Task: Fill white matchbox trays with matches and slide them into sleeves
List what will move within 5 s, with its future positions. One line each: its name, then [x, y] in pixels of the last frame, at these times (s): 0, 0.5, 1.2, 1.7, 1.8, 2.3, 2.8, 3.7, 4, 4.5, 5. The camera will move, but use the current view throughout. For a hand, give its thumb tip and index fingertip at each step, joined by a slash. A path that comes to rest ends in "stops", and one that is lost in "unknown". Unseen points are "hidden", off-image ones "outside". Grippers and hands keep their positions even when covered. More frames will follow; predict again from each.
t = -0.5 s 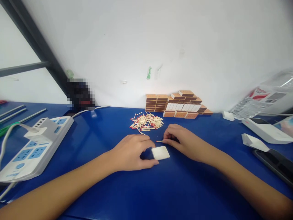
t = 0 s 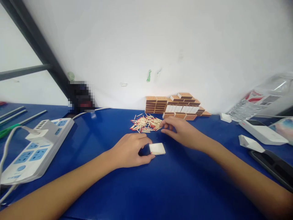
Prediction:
small bunch of red-tipped matches: hidden [159, 130] [168, 131] [157, 150] [157, 151] [157, 151] [158, 151] [156, 153] [159, 154] stops
right hand: [162, 130]/[160, 130] [161, 130]/[163, 130] [172, 130]/[175, 133] [160, 148]/[160, 151] [160, 147]/[160, 150] [159, 149]/[160, 152] [159, 147]/[160, 151] [157, 153]/[161, 156] [163, 142]/[164, 145] [165, 132]/[169, 134] [166, 133]/[170, 136]

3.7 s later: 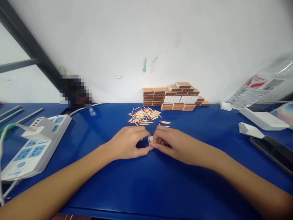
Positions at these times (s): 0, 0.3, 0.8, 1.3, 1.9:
small bunch of red-tipped matches: [165, 123] [165, 123] [163, 124] [163, 126] [156, 133]
right hand: [154, 144]/[159, 147] [161, 133]/[161, 136] [163, 123]/[167, 125] [163, 125]/[168, 127] [159, 132]/[160, 136]

